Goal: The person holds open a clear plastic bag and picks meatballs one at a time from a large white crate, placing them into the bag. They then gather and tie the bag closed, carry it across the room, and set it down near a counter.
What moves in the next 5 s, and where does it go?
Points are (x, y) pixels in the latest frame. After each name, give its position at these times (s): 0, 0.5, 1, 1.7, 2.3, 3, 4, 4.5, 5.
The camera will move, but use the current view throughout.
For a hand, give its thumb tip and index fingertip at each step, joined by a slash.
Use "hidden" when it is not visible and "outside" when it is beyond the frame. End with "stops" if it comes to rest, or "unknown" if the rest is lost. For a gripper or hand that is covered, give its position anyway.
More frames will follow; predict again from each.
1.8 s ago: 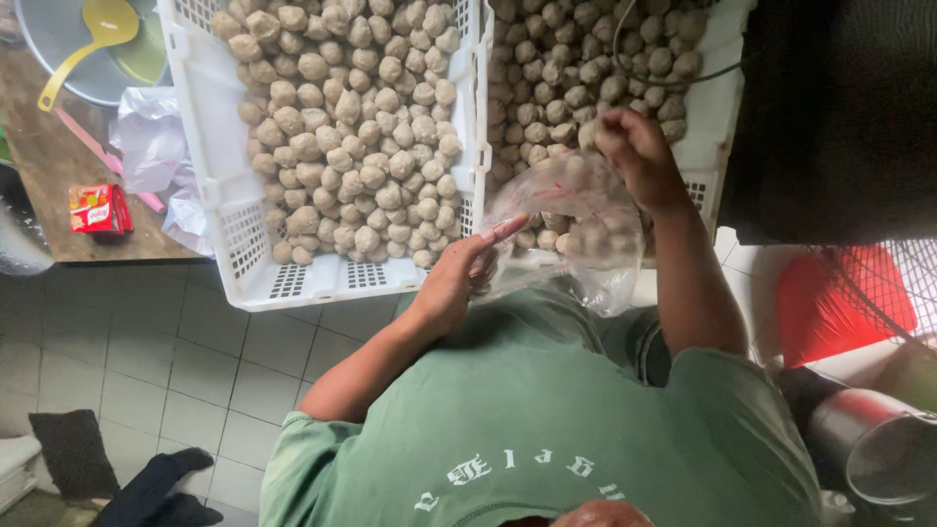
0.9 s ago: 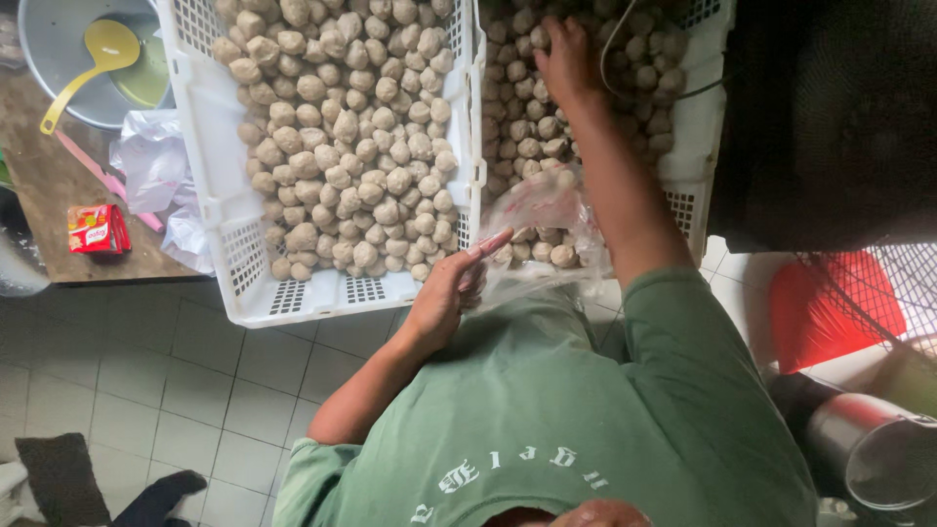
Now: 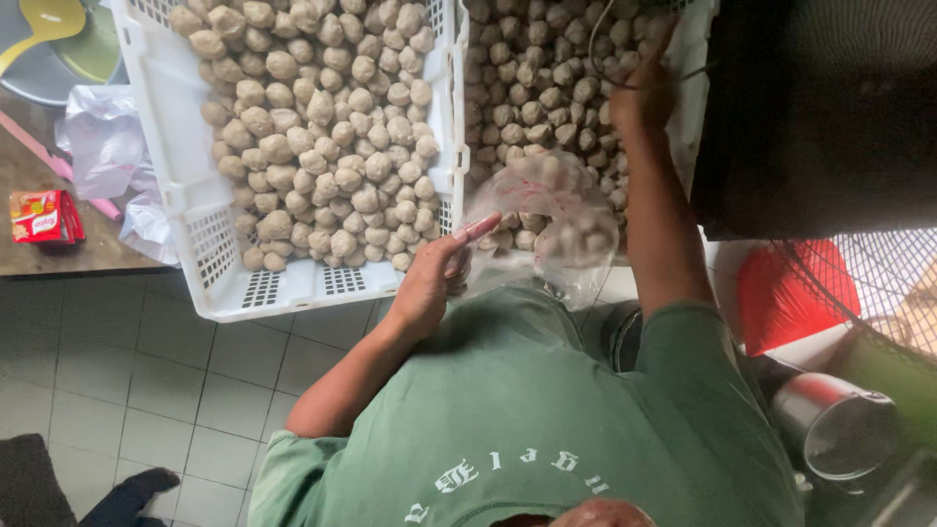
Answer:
meatball: hidden hidden hidden (613, 107) (623, 89) (547, 233) hidden hidden hidden
right hand: (614, 54)/(669, 9) (566, 97)/(584, 95) (569, 169)/(560, 153) (609, 96)/(628, 93) (605, 71)/(617, 76) (543, 233)/(542, 220) (548, 119)/(550, 123) (527, 98)/(521, 82) (525, 62)/(539, 47)

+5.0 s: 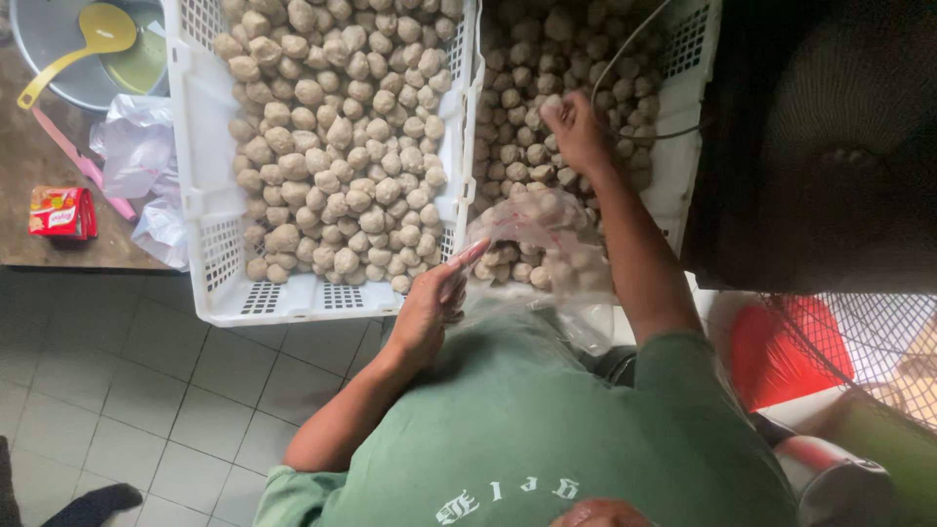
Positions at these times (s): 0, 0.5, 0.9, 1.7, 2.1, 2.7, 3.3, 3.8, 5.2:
clear plastic bag: (542, 263) (533, 258) (541, 262) (537, 260) (533, 263) (535, 263) (526, 250) (532, 260) (528, 260)
meatball: hidden hidden hidden (572, 128) (574, 220) hidden hidden hidden hidden
left hand: (453, 264)/(484, 245) (464, 251)/(495, 231) (460, 266)/(491, 247) (469, 269)/(503, 249) (475, 263)/(509, 243) (462, 266)/(496, 245) (469, 255)/(504, 233) (461, 257)/(493, 238) (471, 257)/(506, 236)
right hand: (538, 105)/(552, 92) (536, 195)/(536, 191) (565, 135)/(578, 112) (564, 141)/(582, 114) (563, 235)/(579, 207) (547, 138)/(540, 104) (540, 277)/(544, 240) (528, 100)/(551, 91) (558, 238)/(564, 203)

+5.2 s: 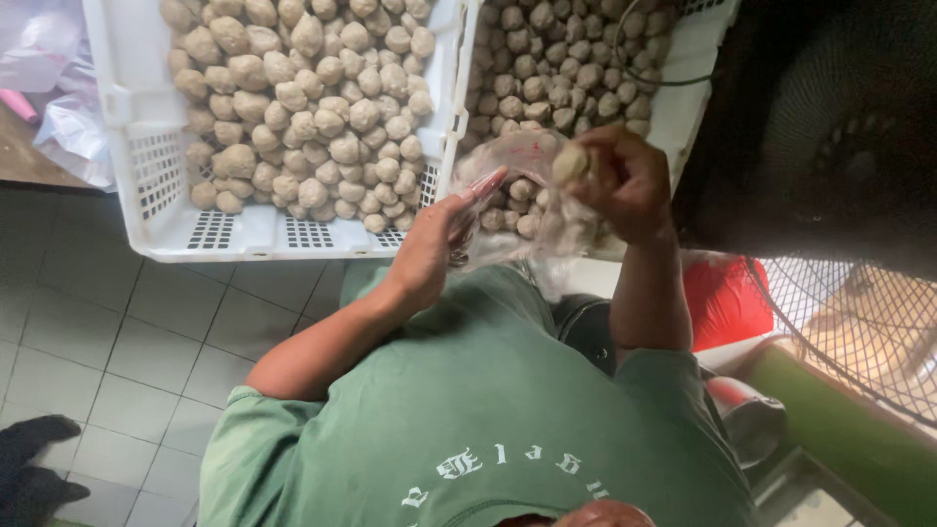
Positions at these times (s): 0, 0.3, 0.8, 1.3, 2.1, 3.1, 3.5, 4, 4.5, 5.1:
right hand: (560, 186)/(570, 147) (569, 159)/(544, 132) (628, 20)/outside (595, 41)/(606, 37) (549, 119)/(550, 123) (521, 208)/(518, 183) outside (549, 105)/(549, 101) (529, 59)/(531, 46) (548, 102)/(538, 88)

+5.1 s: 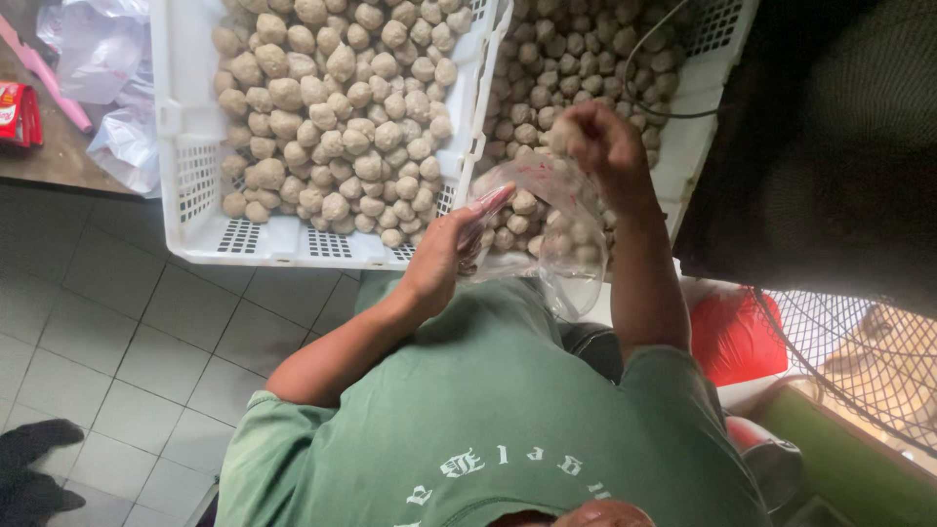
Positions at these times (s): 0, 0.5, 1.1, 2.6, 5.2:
right hand: (565, 136)/(555, 123) (543, 88)/(545, 66) (566, 125)/(558, 116) (540, 260)/(528, 249) unknown

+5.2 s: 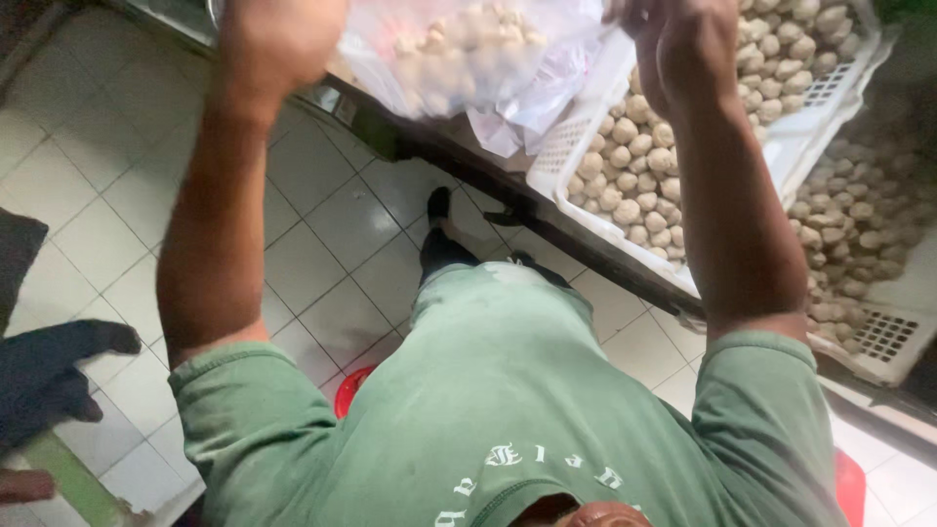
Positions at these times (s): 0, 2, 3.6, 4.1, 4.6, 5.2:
clear plastic bag: hidden (503, 23) (487, 9) (494, 17) (497, 24) (496, 53)

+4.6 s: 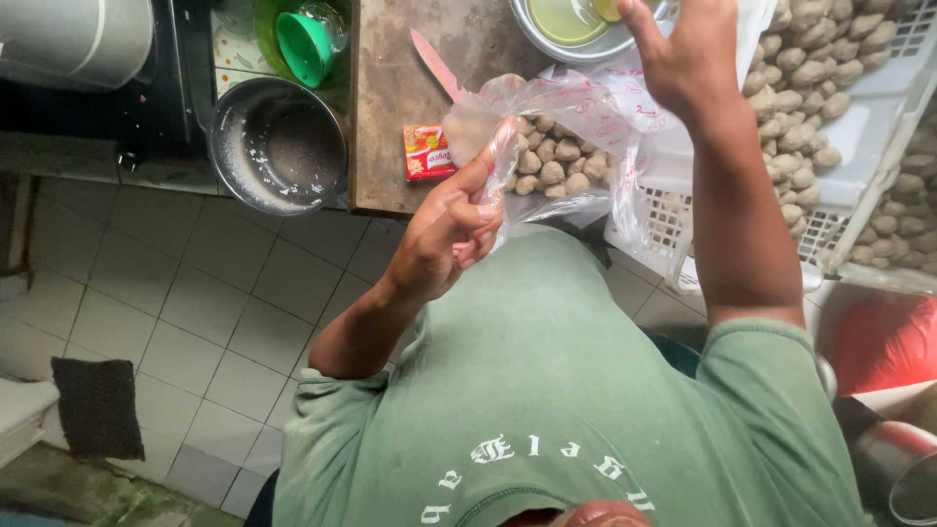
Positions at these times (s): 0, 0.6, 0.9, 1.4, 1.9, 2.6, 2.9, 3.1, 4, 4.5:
clear plastic bag: (545, 154) (561, 196) (545, 289) (461, 486) (469, 366) (459, 327) (513, 314) (545, 326) (528, 345) (519, 344)
yellow plastic ladle: (634, 103) (580, 101) hidden hidden hidden hidden hidden hidden hidden hidden
left hand: (486, 214)/(510, 131) (528, 326)/(573, 192) (495, 519)/(496, 314) outside (440, 473)/(407, 390) (432, 350)/(428, 303) (480, 360)/(495, 332) (508, 339)/(518, 306) (464, 388)/(479, 348) (455, 373)/(472, 345)

